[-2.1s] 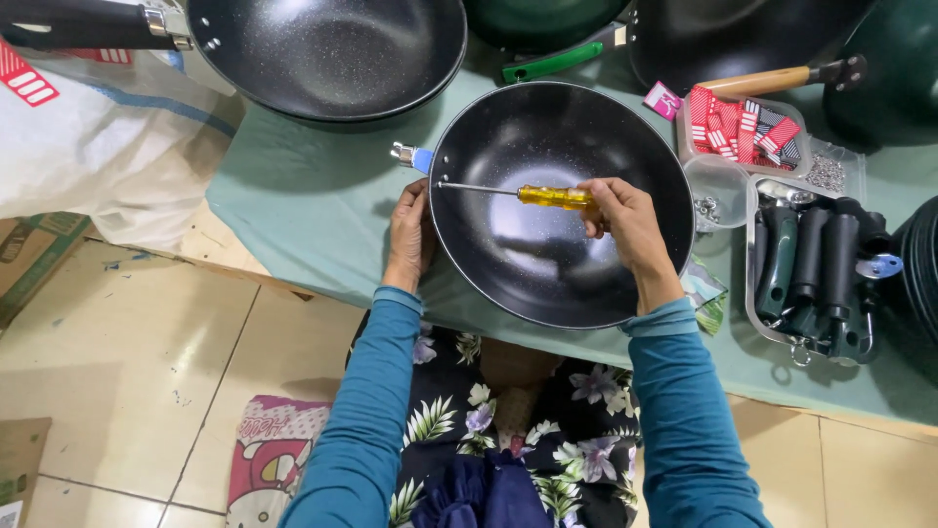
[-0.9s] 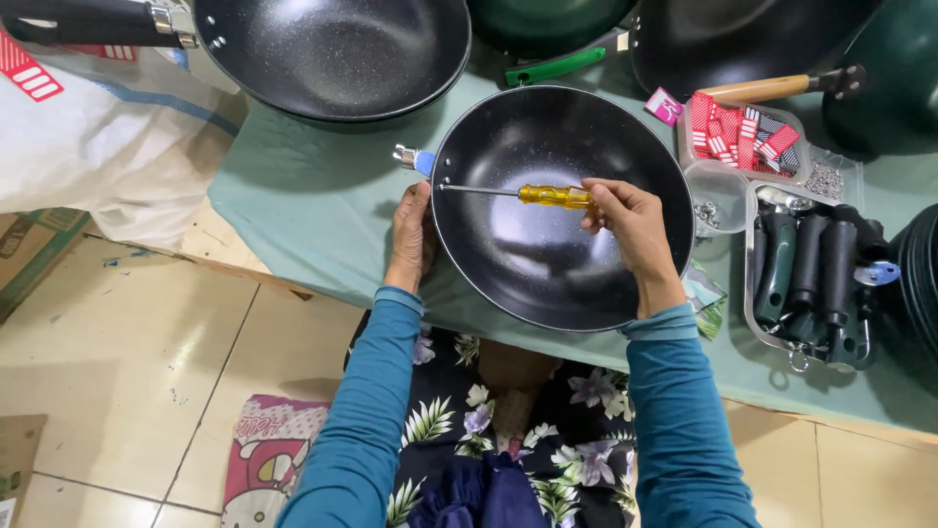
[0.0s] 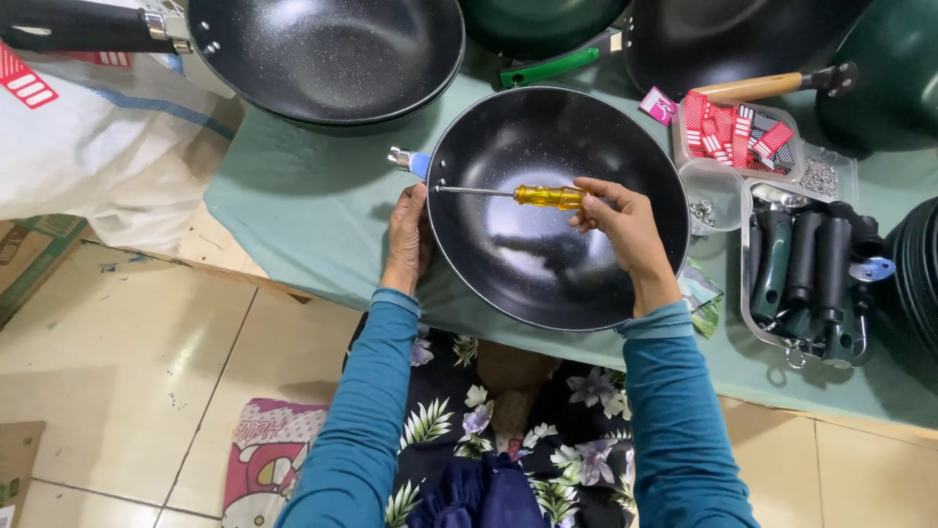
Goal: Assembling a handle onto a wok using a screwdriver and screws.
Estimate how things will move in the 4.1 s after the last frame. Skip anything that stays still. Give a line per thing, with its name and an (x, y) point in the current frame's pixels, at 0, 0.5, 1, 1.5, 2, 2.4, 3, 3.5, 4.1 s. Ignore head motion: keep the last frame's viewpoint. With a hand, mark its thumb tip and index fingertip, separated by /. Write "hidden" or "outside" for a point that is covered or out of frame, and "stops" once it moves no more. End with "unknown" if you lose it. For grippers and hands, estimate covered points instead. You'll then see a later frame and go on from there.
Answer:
black speckled wok with blue bracket: (558, 208) (558, 208) (558, 207) (558, 206) (561, 196) (561, 196) (561, 196) (570, 206) (556, 247)
yellow-handled screwdriver: (526, 195) (525, 196) (527, 194) (527, 194) (543, 204) (718, 258) (744, 295) (719, 272) hidden
left hand: (422, 180)/(428, 191) (423, 179)/(430, 189) (422, 181)/(429, 189) (425, 180)/(431, 189) (440, 204)/(438, 199) (705, 305)/(716, 271) (751, 353)/(761, 347) (633, 310)/(638, 297) (428, 332)/(470, 319)
right hand: (583, 197)/(576, 183) (578, 200)/(576, 184) (576, 201)/(578, 183) (572, 201)/(573, 185) (600, 209)/(602, 197) (775, 322)/(784, 310) (752, 334)/(774, 334) (713, 303)/(727, 296) (697, 239)/(696, 230)

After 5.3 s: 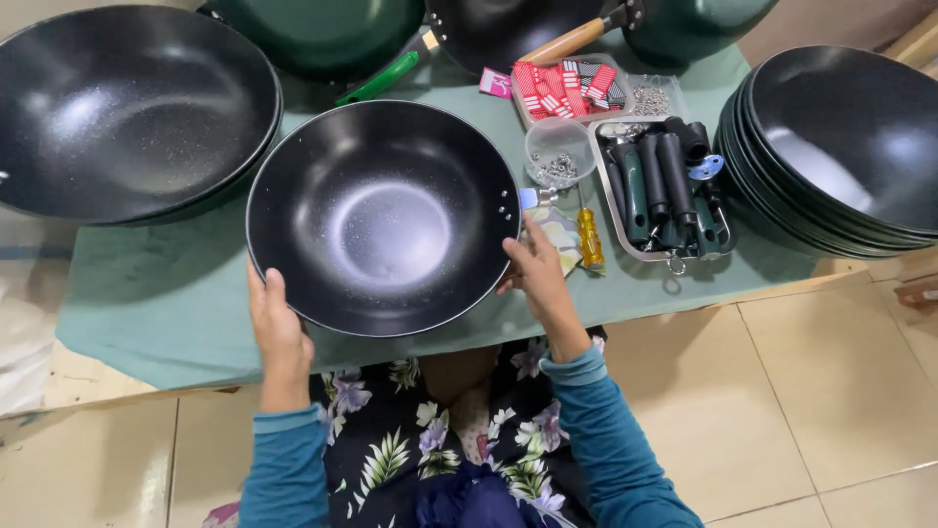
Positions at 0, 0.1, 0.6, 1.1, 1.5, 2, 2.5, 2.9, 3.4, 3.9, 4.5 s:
black wok handle: (676, 176) (676, 176) (676, 176) (676, 176) (673, 187) (678, 230) (594, 291) (599, 290) (614, 306) (610, 286) (610, 269)
left hand: (272, 267)/(253, 245) (251, 247)/(254, 235) (360, 327)/(359, 306) (586, 275)/(602, 265) (659, 226)/(669, 214) (639, 249)/(629, 213) (609, 301)/(595, 277) (610, 299)/(598, 279) (545, 254)/(542, 249) (537, 250)/(540, 254) (534, 250)/(541, 256)
right hand: (506, 240)/(521, 213) (499, 247)/(513, 216) (482, 277)/(516, 248) (631, 266)/(632, 249) (670, 241)/(698, 212) (729, 224)/(741, 204) (614, 283)/(621, 252) (635, 320)/(626, 299) (647, 327)/(639, 300) (652, 310)/(651, 284) (662, 283)/(661, 257)

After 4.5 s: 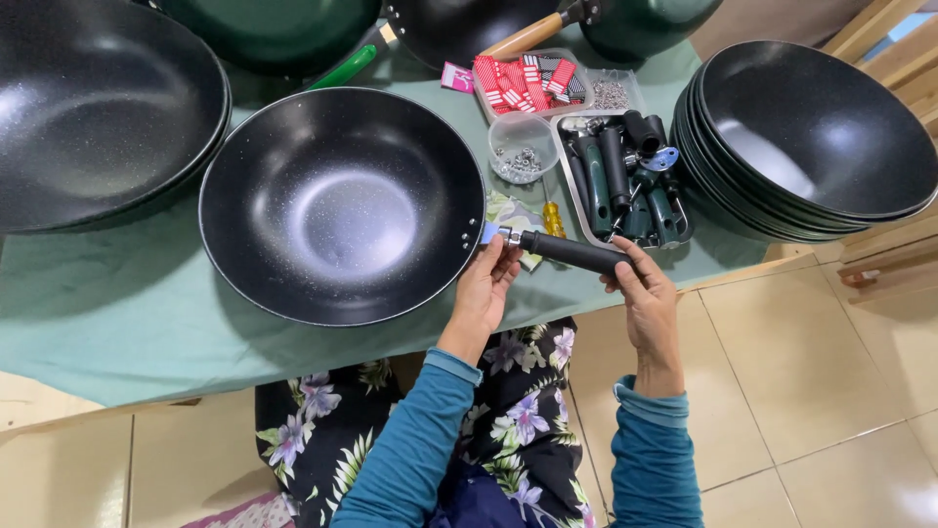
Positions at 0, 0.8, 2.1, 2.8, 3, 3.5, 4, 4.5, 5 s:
black wok handle: (573, 254) (574, 250) (559, 255) (565, 243) stops
left hand: (497, 237)/(505, 243) (497, 238)/(504, 243) (499, 238)/(505, 244) (496, 240)/(500, 244) (495, 238)/(499, 243) (494, 238)/(495, 242) (525, 251)/(522, 248) (617, 282)/(624, 257) (620, 274)/(625, 249)
right hand: (622, 265)/(622, 239) (627, 251)/(616, 238) (594, 265)/(589, 243) (617, 233)/(608, 223) (611, 237)/(610, 218) (589, 247)/(596, 221) (590, 258)/(607, 222) (656, 251)/(664, 239) (643, 266)/(653, 248)

